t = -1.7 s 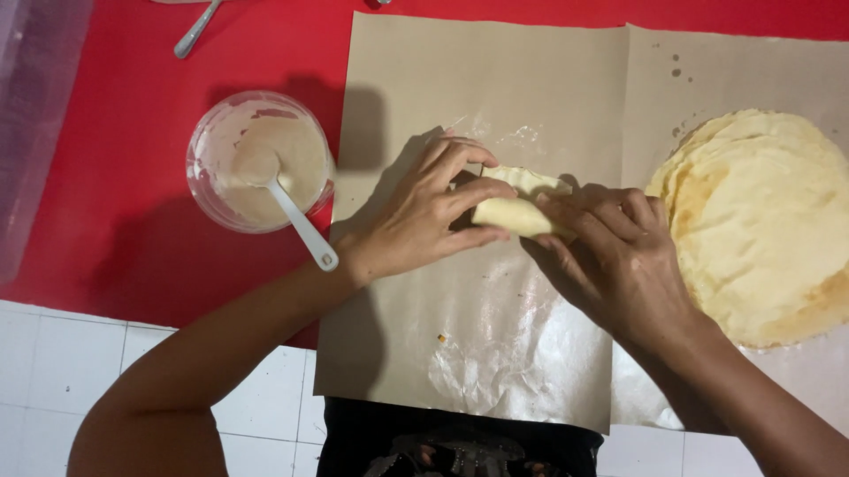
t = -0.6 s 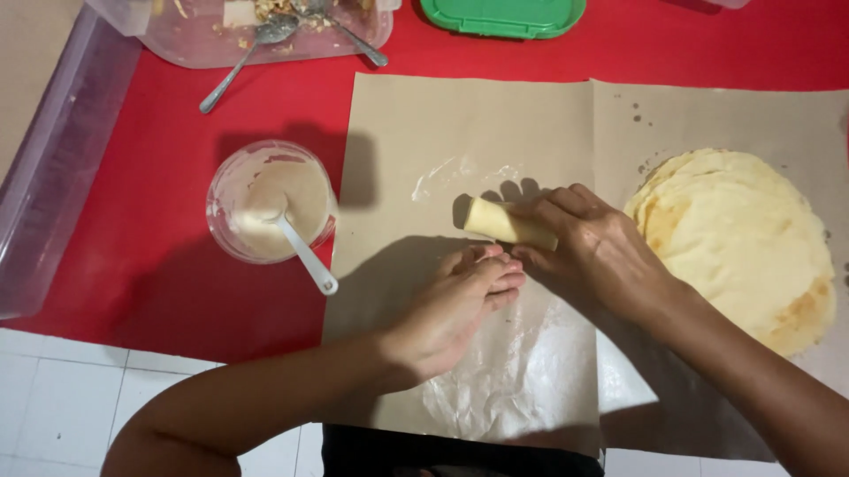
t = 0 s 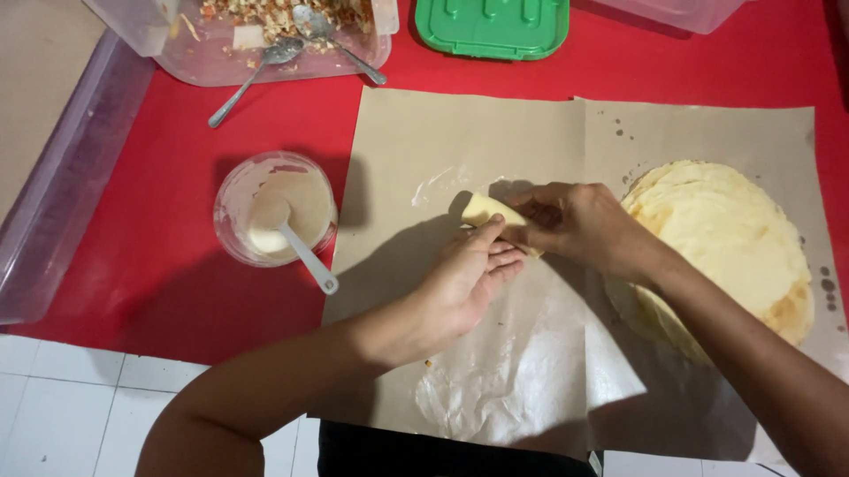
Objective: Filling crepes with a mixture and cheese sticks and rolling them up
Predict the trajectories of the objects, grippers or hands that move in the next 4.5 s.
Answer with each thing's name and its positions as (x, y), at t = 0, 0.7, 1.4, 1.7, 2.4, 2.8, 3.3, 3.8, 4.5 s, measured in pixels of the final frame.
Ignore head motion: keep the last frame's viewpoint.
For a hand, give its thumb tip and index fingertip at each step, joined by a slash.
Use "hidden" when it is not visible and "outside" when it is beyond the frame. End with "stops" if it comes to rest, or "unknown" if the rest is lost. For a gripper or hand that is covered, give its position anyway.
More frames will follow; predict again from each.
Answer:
rolled filled crepe: (504, 224) (526, 238) (527, 214) (579, 114) outside outside outside outside outside
left hand: (504, 213)/(502, 226) (530, 222)/(507, 194) (503, 197)/(491, 191) (510, 202)/(514, 204) (569, 47)/(571, 36) (554, 111)/(563, 109) (549, 112)/(556, 118) (553, 141)/(558, 140) (564, 205)/(570, 206)
right hand: (511, 239)/(513, 212) (535, 226)/(499, 218) (523, 213)/(506, 195) (598, 114)/(575, 103) outside outside outside outside outside

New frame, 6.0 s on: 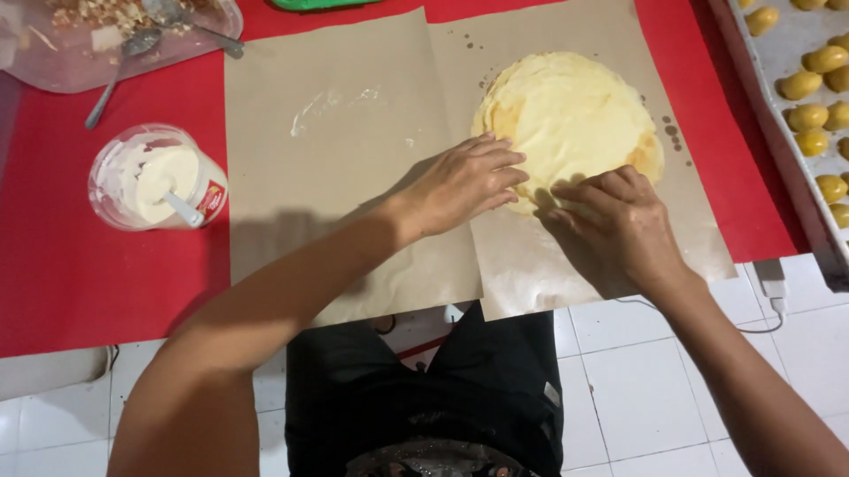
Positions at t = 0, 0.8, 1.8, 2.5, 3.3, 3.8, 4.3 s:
thin flat round crepe: (570, 133) (572, 126) (588, 122) (575, 104) (468, 136) (562, 13) (536, 80)
left hand: (515, 199)/(518, 181) (552, 177)/(557, 152) (579, 81)/(570, 88) (536, 1)/(519, 30) (381, 76)/(377, 102) outside/(522, 16) (456, 166)/(479, 156)
right hand: (549, 214)/(553, 193) (571, 169)/(570, 166) (645, 118)/(634, 121) (710, 58)/(725, 17) (566, 103)/(571, 79) (403, 32)/(412, 20) (536, 140)/(522, 114)

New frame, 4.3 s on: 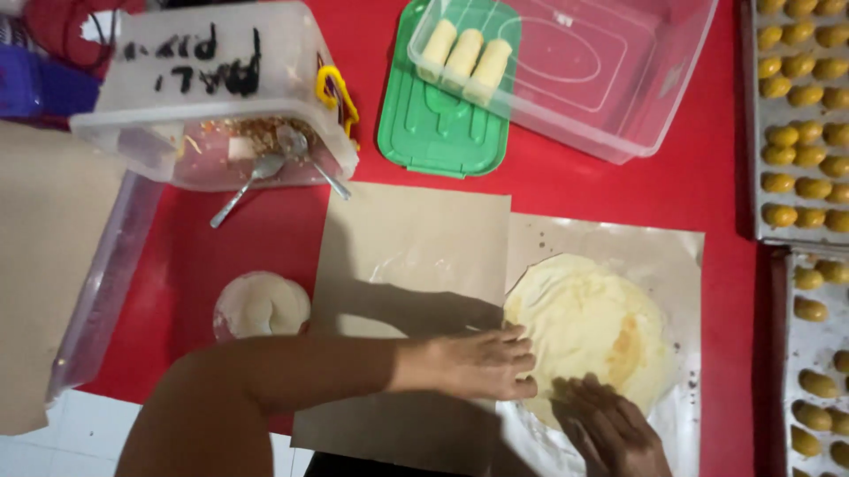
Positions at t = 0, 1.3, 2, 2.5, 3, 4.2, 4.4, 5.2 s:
left hand: (501, 372)/(522, 376) (443, 362)/(442, 356) (445, 373)/(445, 362) (447, 372)/(448, 363) (454, 372)/(449, 367) (451, 376)/(450, 366) (450, 373)/(449, 366) (445, 371)/(445, 366)
right hand: (569, 415)/(565, 388) (519, 32)/(479, 21) (509, 44)/(482, 43) (502, 43)/(480, 46) (516, 59)/(480, 54) (531, 62)/(509, 60) (537, 56)/(510, 57) (497, 52)/(454, 47)

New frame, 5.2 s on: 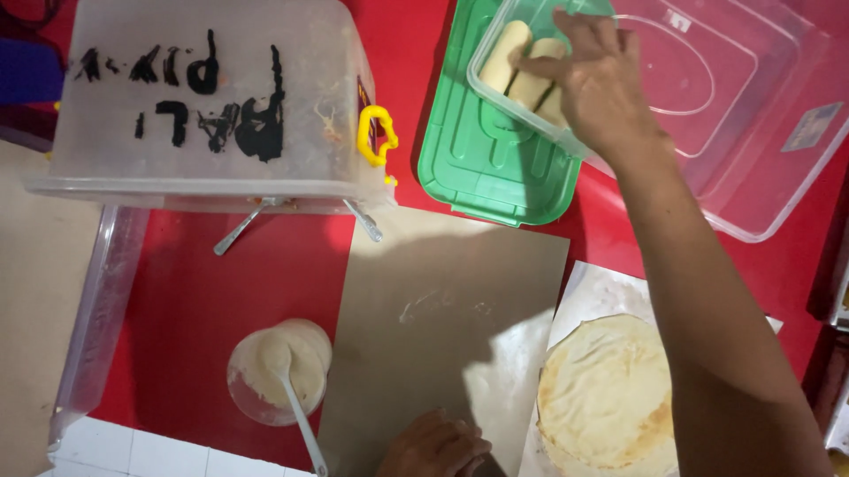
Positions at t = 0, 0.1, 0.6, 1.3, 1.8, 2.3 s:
left hand: (479, 453)/(480, 452) (474, 453)/(481, 454) (489, 471)/(490, 465) outside/(488, 473) (461, 464)/(472, 462) (462, 456)/(473, 456)
right hand: (578, 73)/(524, 58) (589, 69)/(544, 57) (594, 86)/(553, 79) (657, 176)/(613, 153) (634, 270)/(597, 260) (564, 222)/(562, 192)

